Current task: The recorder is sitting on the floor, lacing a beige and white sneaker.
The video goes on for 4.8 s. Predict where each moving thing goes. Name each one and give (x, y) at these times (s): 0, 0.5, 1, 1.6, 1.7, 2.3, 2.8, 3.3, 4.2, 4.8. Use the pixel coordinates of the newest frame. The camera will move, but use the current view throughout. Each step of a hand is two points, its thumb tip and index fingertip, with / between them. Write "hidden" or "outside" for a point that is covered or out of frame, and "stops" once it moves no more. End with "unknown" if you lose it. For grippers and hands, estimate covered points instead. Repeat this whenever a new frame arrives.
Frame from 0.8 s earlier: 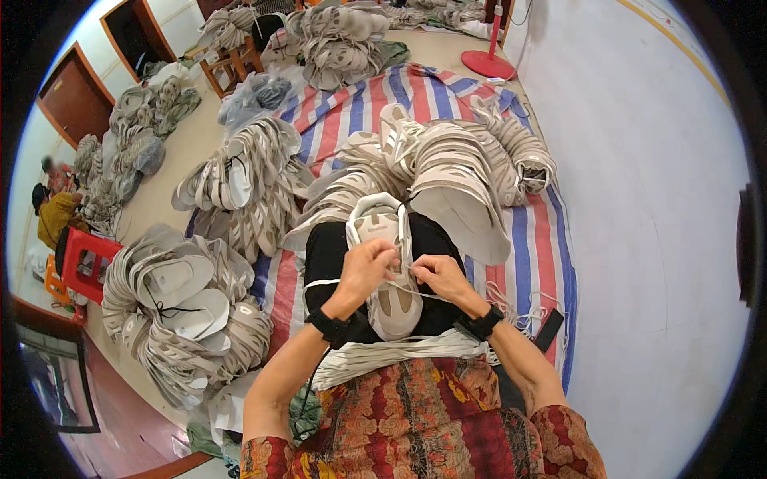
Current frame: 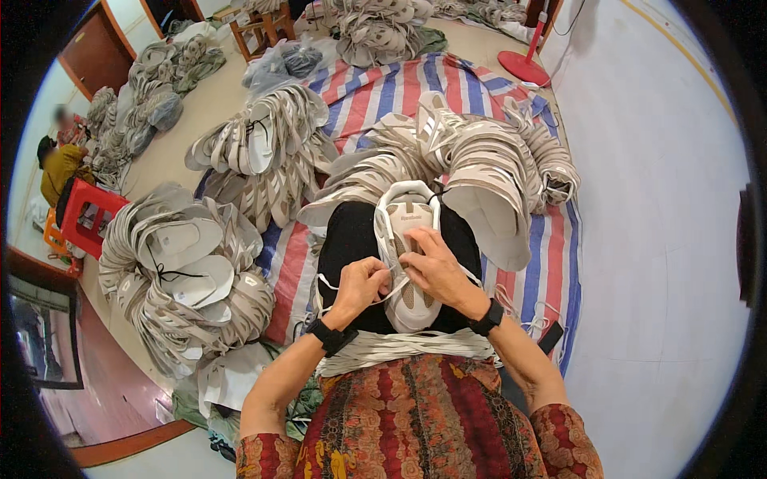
white shoelace: (397, 287) (396, 286) (399, 279) (409, 270) (411, 269) (413, 269) (416, 267) (417, 265) (409, 260) (410, 266)
left hand: (385, 271)/(386, 275) (391, 272)/(387, 268) (392, 273)/(391, 254) (385, 297)/(385, 287) (386, 292)/(384, 286) (397, 272)/(381, 279) (408, 269)/(393, 272) (400, 243)/(403, 235) (180, 233)/(177, 232) (326, 229)/(319, 218)
right hand: (411, 269)/(406, 259) (408, 274)/(400, 261) (402, 267)/(400, 262) (480, 220)/(477, 203) (433, 257)/(429, 249) (490, 228)/(489, 210) (437, 248)/(439, 240) (444, 249)/(442, 231) (468, 214)/(468, 211) (450, 294)/(444, 275)

